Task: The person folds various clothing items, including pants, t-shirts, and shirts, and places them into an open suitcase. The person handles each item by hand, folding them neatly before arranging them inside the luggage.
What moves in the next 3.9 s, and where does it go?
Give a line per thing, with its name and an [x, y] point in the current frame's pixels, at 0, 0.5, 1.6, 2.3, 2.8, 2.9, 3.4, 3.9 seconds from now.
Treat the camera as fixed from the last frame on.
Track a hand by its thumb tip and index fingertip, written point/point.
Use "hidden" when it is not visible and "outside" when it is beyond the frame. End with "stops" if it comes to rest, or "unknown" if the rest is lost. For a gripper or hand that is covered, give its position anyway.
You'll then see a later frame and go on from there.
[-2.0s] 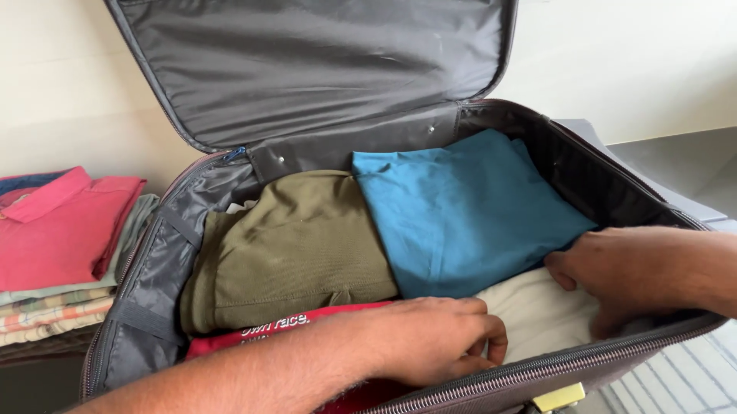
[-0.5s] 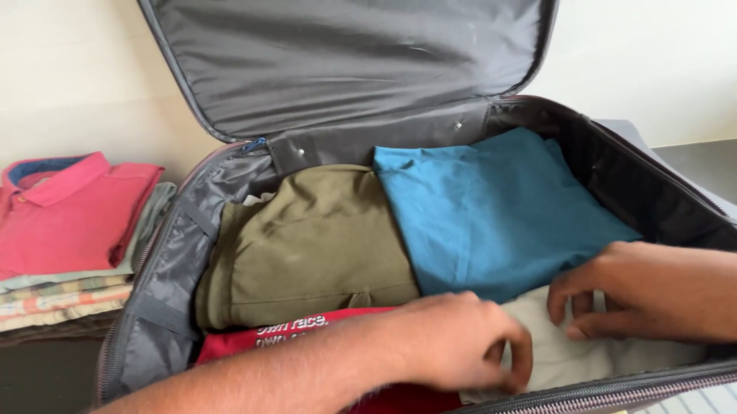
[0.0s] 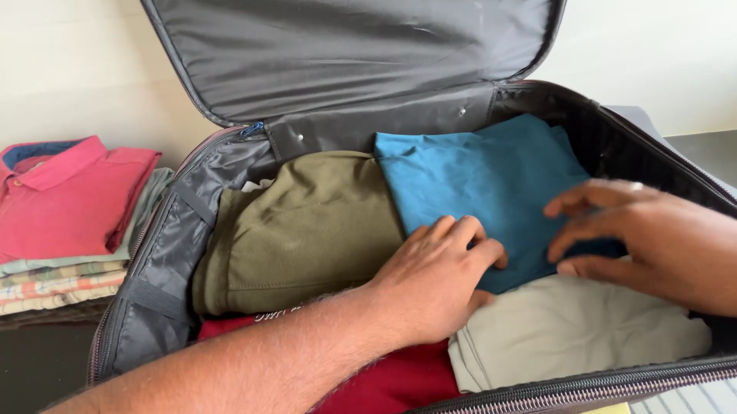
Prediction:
left hand: [490, 310]/[500, 262] [476, 311]/[476, 288] [491, 218]/[498, 170] [423, 175]/[406, 197] [442, 208]/[436, 195] [443, 203]/[436, 193] [164, 216]/[180, 199] outside
right hand: [567, 279]/[556, 257] [568, 287]/[596, 265] [539, 307]/[497, 256] [429, 263]/[401, 236] [436, 277]/[412, 231] [437, 279]/[410, 237] [305, 314]/[278, 250] outside

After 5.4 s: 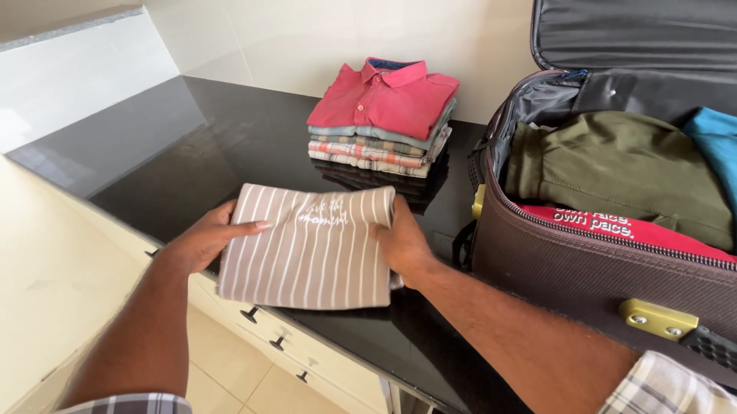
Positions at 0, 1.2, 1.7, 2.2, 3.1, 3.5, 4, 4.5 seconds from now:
beige striped t-shirt: [313, 247] [678, 93] outside outside outside outside outside outside
left hand: [264, 228]/[254, 208] [539, 46]/[504, 45] outside/[721, 109] outside outside outside outside outside
right hand: [372, 228]/[386, 205] outside outside outside outside outside outside outside

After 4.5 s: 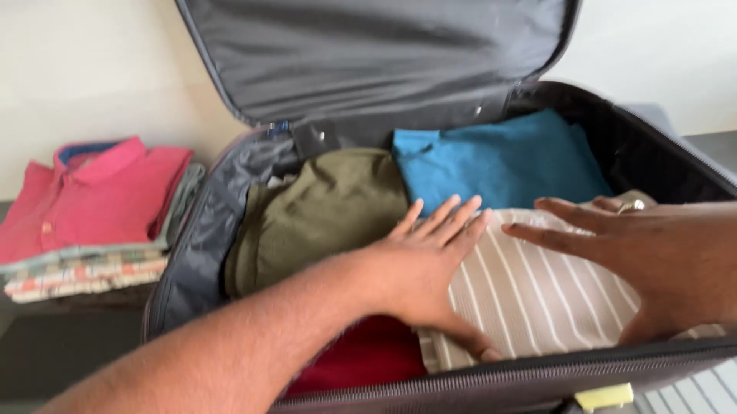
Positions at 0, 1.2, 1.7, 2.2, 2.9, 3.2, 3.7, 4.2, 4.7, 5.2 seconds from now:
beige striped t-shirt: [547, 293] [526, 293] [422, 226] stops
pink collared shirt: [92, 201] [92, 201] [92, 201] [92, 201] [92, 201] [92, 201] [108, 166] [103, 166] [83, 164] [89, 177]
left hand: [484, 364]/[480, 210] [477, 368]/[482, 213] [376, 326]/[396, 176] outside outside outside [38, 226]/[21, 182] [10, 200]/[3, 191] [4, 198]/outside outside
right hand: [632, 365]/[511, 225] [570, 353]/[498, 230] [402, 323]/[362, 225] [14, 409]/outside outside [19, 216]/[20, 184] [51, 240]/[54, 181] [83, 196]/[75, 180] [60, 159]/[55, 159] [72, 170]/[90, 113]

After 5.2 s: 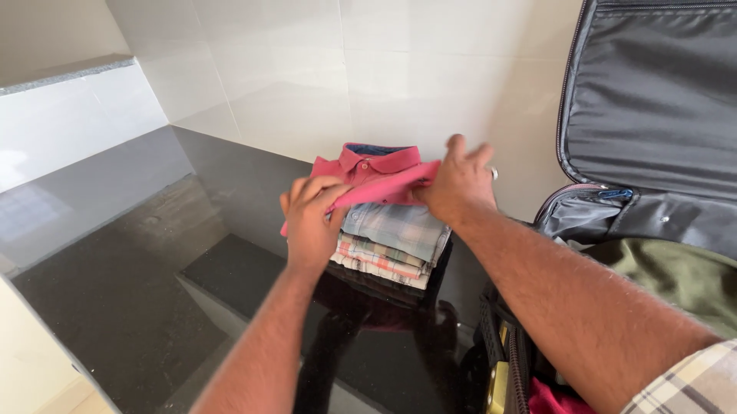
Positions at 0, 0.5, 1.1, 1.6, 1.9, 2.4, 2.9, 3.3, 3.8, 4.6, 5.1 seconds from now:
pink collared shirt: [368, 184] [368, 202] [367, 198] [359, 204] [370, 233] [372, 238] [389, 222] [527, 177] [683, 281] [671, 322] [658, 333]
left hand: [352, 206]/[353, 188] [361, 241]/[362, 225] [304, 239]/[297, 241] [258, 227]/[296, 206] [265, 219]/[312, 209] [320, 230]/[314, 214] [319, 197]/[317, 187] [453, 124]/[447, 115] [617, 203]/[599, 191] [594, 248]/[589, 209] [588, 250]/[577, 221]
right hand: [415, 193]/[449, 148] [413, 182]/[429, 177] [428, 196]/[421, 172] [427, 197]/[410, 172] [417, 199]/[406, 184] [424, 201]/[406, 177] [464, 180]/[442, 146] [674, 147]/[631, 110] outside outside outside

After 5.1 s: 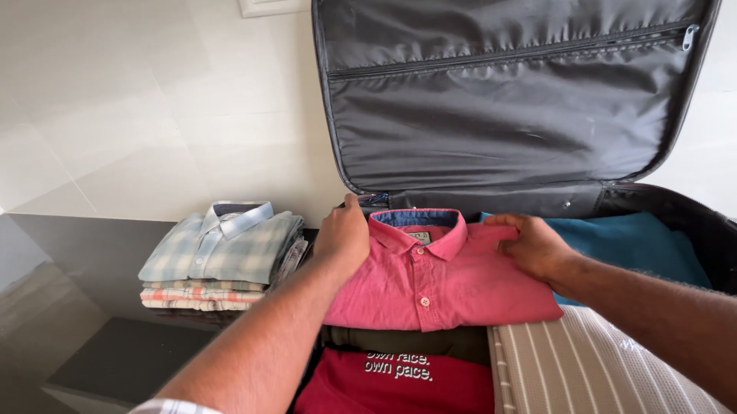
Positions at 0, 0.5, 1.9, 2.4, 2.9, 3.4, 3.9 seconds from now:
pink collared shirt: [432, 276] [439, 276] [618, 266] [613, 273] [599, 271] stops
left hand: [356, 227]/[349, 208] [363, 232]/[358, 217] [494, 209]/[503, 205] [517, 219]/[509, 211] [606, 295]/[572, 237] [602, 292]/[513, 223] [582, 287]/[493, 231]
right hand: [496, 247]/[486, 225] [496, 250]/[491, 224] [706, 221]/[682, 194] [698, 231]/[672, 194] [611, 297]/[606, 230] [609, 277]/[643, 205] [612, 282]/[626, 227]

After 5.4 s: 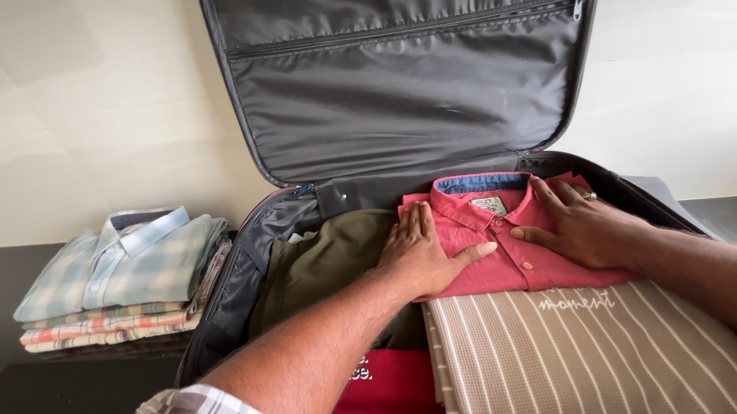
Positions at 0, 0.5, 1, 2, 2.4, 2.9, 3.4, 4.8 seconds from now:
pink collared shirt: [507, 239] [509, 239] [509, 243] [505, 241] [510, 246] [505, 258] [505, 258] hidden
left hand: [489, 247]/[420, 199] [477, 245]/[412, 198] [481, 241]/[411, 196] [516, 270]/[439, 210] [512, 252]/[441, 196] [410, 209]/[377, 163] [126, 239]/[130, 225] [27, 266]/[8, 286]
right hand: [522, 236]/[538, 178] [521, 232]/[544, 174] [514, 235]/[536, 166] [514, 270]/[511, 197] [515, 257]/[509, 185] [476, 221]/[460, 152] [235, 249]/[242, 193] [101, 294]/[97, 260]

